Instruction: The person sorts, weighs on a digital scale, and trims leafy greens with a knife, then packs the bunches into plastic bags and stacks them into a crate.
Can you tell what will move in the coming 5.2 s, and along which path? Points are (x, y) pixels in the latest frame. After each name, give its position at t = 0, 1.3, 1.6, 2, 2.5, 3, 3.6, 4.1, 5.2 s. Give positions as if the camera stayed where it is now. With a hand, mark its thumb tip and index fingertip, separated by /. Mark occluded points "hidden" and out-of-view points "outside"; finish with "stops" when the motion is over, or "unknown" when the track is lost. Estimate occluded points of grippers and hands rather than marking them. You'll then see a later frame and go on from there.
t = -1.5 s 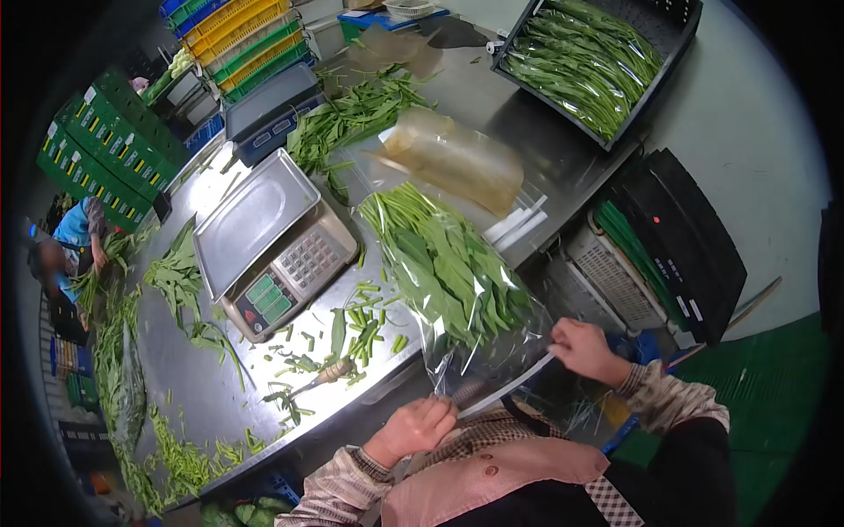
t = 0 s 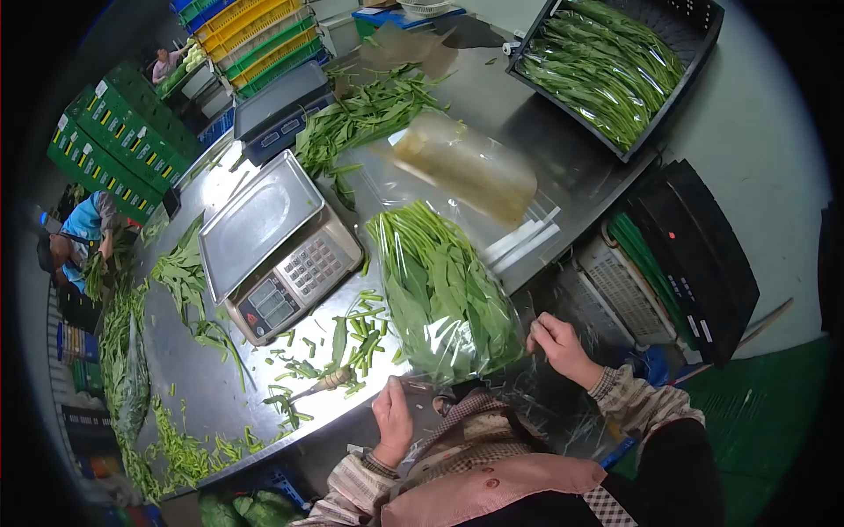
clear bag of leafy greens: (446, 296) (544, 58) outside hidden hidden hidden hidden hidden hidden
curved knife with wooden handle: (320, 385) (320, 385) (320, 385) (320, 385) (302, 381) (281, 377) (360, 307) (310, 349) hidden
thin curved leafy stalk: (219, 340) (219, 340) (219, 340) (219, 340) (219, 340) (219, 340) (219, 340) (219, 340) (169, 341)
left hand: (395, 379)/(412, 384) (466, 231)/(453, 212) (423, 282)/(411, 278) (448, 256)/(435, 259) (343, 357)/(334, 351) (391, 362)/(382, 343) (242, 412)/(238, 407) (262, 397)/(252, 382) (204, 394)/(193, 381)
right hand: (530, 329)/(535, 338) (579, 80)/(585, 63) outside (537, 85)/(531, 71) (386, 313)/(378, 305) (282, 374)/(280, 366) (348, 311)/(345, 305) (290, 368)/(278, 353) (160, 350)/(150, 346)

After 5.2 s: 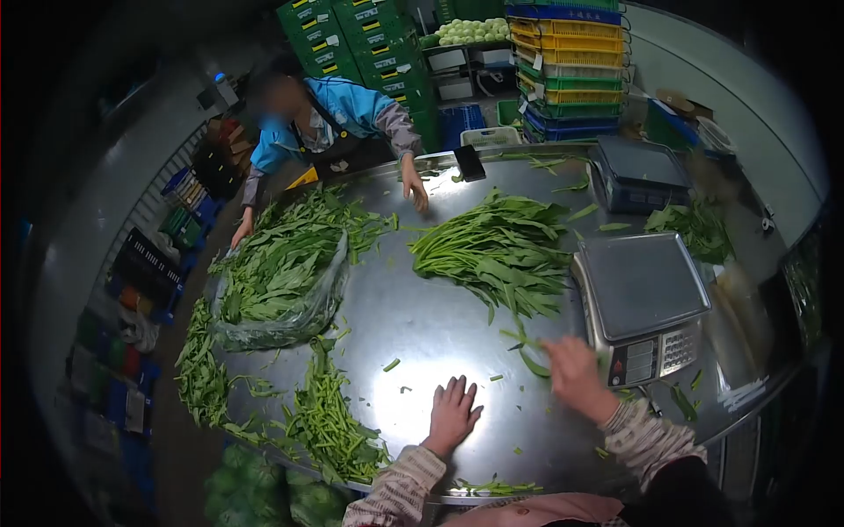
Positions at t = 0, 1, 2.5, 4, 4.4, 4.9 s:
large bunch of water spinach: (494, 248) (493, 246) (473, 330) (641, 260) (639, 271) (639, 271)
left hand: (481, 408)/(473, 386) (443, 239)/(430, 213) (477, 402)/(479, 390) (669, 330)/(653, 313) (580, 459)/(581, 446) (607, 325)/(635, 300)
right hand: (557, 358)/(546, 345) (461, 277)/(454, 286) (474, 373)/(480, 363) (693, 306)/(707, 293) (660, 439)/(674, 424) (679, 436)/(686, 422)

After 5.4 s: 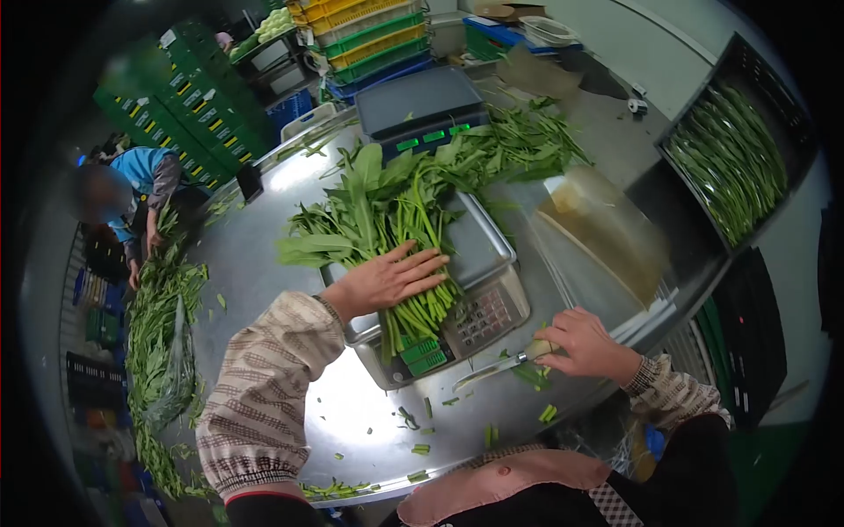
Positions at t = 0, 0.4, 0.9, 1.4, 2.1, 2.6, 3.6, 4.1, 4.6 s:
curved knife with wooden handle: (506, 364) (477, 311) (410, 318) (467, 296) (454, 432) (484, 423) (484, 423) (459, 422) (440, 420)
left hand: (403, 283)/(447, 272) (418, 284)/(430, 275) (415, 294)/(422, 283) (414, 291)/(425, 278) (415, 288)/(435, 271) (408, 288)/(434, 263) (485, 377)/(491, 357) (364, 424)/(362, 427) (502, 448)/(505, 435)
right hand: (542, 364)/(544, 337) (499, 313)/(491, 289) (451, 306)/(437, 294) (505, 287)/(490, 276) (484, 414)/(476, 406) (460, 351)/(463, 341) (514, 379)/(520, 369) (505, 420)/(507, 401) (620, 298)/(632, 282)

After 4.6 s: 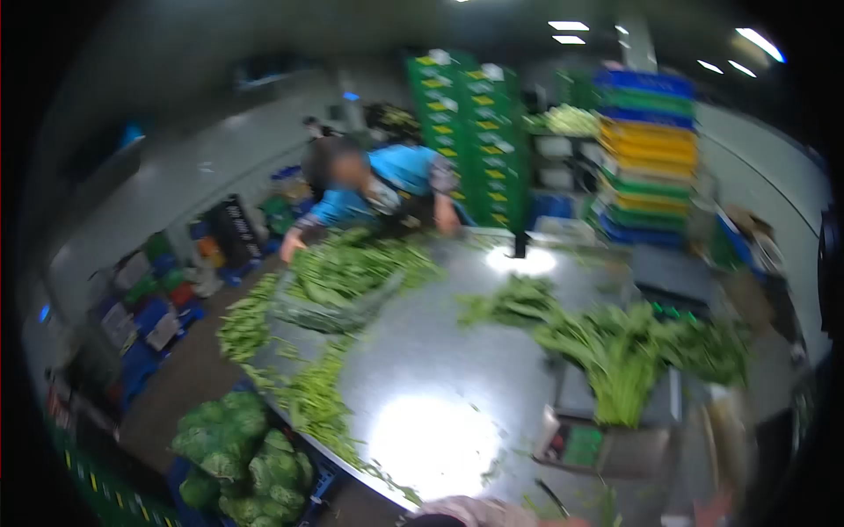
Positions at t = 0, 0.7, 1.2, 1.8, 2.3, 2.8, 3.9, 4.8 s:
curved knife with wooden handle: (553, 499) hidden hidden (502, 460) (541, 490) (522, 492) (527, 519) (527, 519)
large bunch of water spinach: (615, 356) (622, 354) (638, 357) (619, 366) (619, 366) (619, 366) (619, 366) (619, 357)
small bunch of water spinach: hidden hidden (587, 350) (446, 326) (524, 418) (394, 343) (453, 414) (453, 414)
tan translucent wrapping sheet: (728, 455) (698, 460) stops
single leafy water spinach stalk: hidden hidden hidden hidden (467, 385) (467, 385) (471, 384) (526, 307)
left hand: outside (618, 394)/(598, 388) (601, 376)/(596, 380) (462, 387)/(458, 391) (493, 467)/(487, 463) (433, 400)/(429, 413) (509, 403)/(505, 393) (544, 356)/(563, 341)
right hand: (703, 499)/(718, 490) (645, 507)/(656, 503) (629, 427)/(636, 411) (519, 463)/(520, 450) (543, 525)/(544, 519) (542, 514)/(551, 502) (565, 486)/(575, 474) (604, 417)/(610, 418)

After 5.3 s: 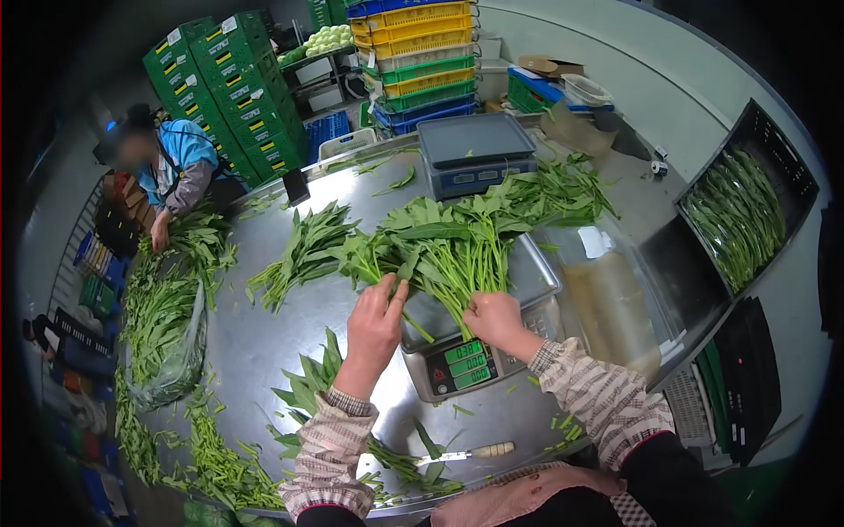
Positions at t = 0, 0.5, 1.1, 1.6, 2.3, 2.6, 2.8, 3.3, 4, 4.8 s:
large bunch of water spinach: (451, 256) (455, 254) (459, 253) (451, 262) (462, 255) (461, 249) (514, 271) (642, 301) (633, 305) (635, 299)
left hand: (394, 308)/(402, 282) (399, 311)/(407, 285) (454, 297)/(468, 269) (418, 337)/(414, 327) (451, 286)/(435, 305) (457, 272)/(455, 289) (523, 325)/(518, 329) (599, 298)/(604, 271) (625, 334)/(631, 316) (646, 335)/(646, 314)
right hand: (466, 313)/(475, 314) (468, 308)/(477, 311) (506, 416)/(508, 409) (545, 420)/(547, 415) (502, 276)/(507, 286) (473, 276)/(471, 279) (537, 325)/(527, 322) (628, 274)/(615, 255) (601, 300)/(605, 296) (619, 252)/(620, 262)

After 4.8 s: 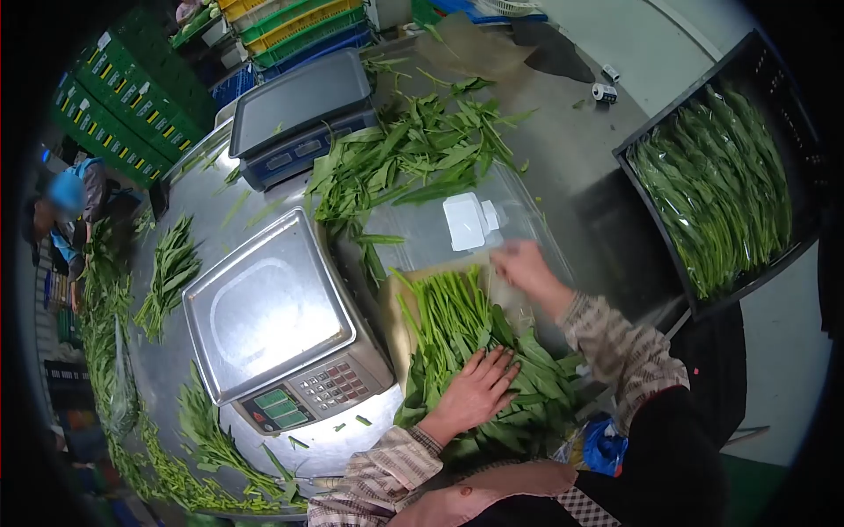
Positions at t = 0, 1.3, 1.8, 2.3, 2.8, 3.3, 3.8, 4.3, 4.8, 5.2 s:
large bunch of water spinach: (477, 362) (480, 361) (473, 360) (470, 360) (470, 361) (468, 366) (472, 368) (429, 358) (426, 393) (441, 407)
left hand: (514, 394)/(519, 362) (510, 394)/(515, 365) (507, 394)/(510, 365) (507, 394)/(512, 366) (509, 397)/(514, 366) (507, 396)/(512, 365) (508, 395)/(512, 363) (508, 402)/(501, 371) (400, 371)/(369, 356) (425, 365)/(412, 362)
right hand: (490, 250)/(495, 264) (466, 233)/(471, 233) (454, 262)/(460, 270) (432, 178)/(433, 194) (479, 305)/(491, 299) (479, 288)/(484, 288) (394, 217)/(386, 209) (401, 276)/(398, 272) (531, 241)/(527, 229) (462, 374)/(456, 347)

